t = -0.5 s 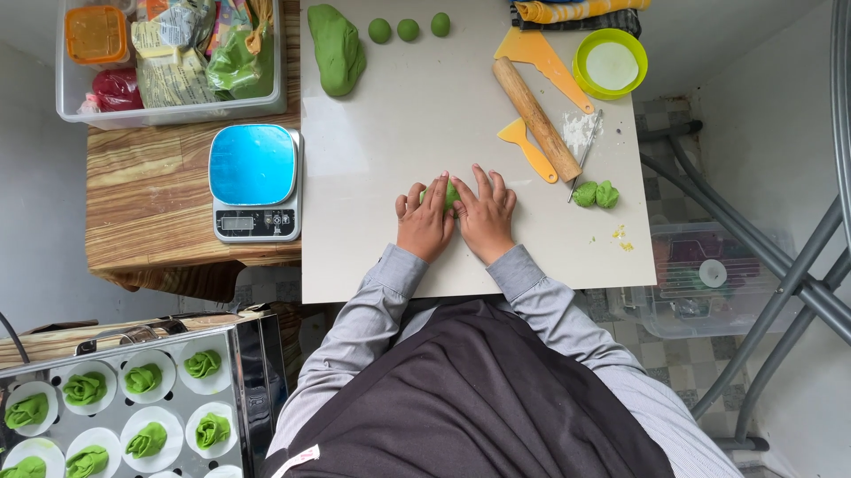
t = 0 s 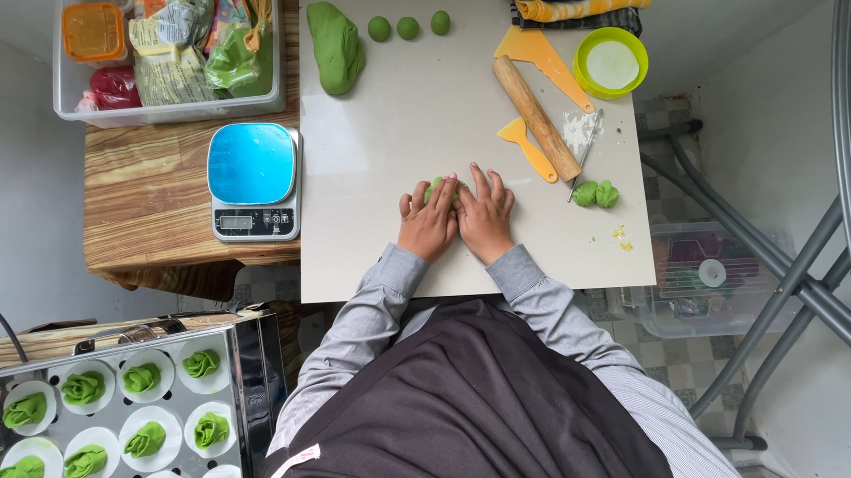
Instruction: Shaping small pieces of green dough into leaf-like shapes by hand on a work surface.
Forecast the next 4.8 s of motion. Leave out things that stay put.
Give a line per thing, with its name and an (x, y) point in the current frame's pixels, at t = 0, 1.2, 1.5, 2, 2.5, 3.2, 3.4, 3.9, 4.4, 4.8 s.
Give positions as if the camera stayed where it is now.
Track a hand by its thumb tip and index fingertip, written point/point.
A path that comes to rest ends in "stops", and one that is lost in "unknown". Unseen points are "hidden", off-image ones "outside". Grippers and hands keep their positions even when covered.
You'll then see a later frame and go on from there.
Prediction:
left hand: (449, 215)/(452, 176) (454, 215)/(449, 180) (457, 215)/(450, 181) (456, 216)/(451, 180) (452, 214)/(446, 179) (458, 228)/(453, 223) (457, 229)/(454, 220) (458, 229)/(458, 210) (459, 230)/(460, 211) (466, 232)/(464, 199)

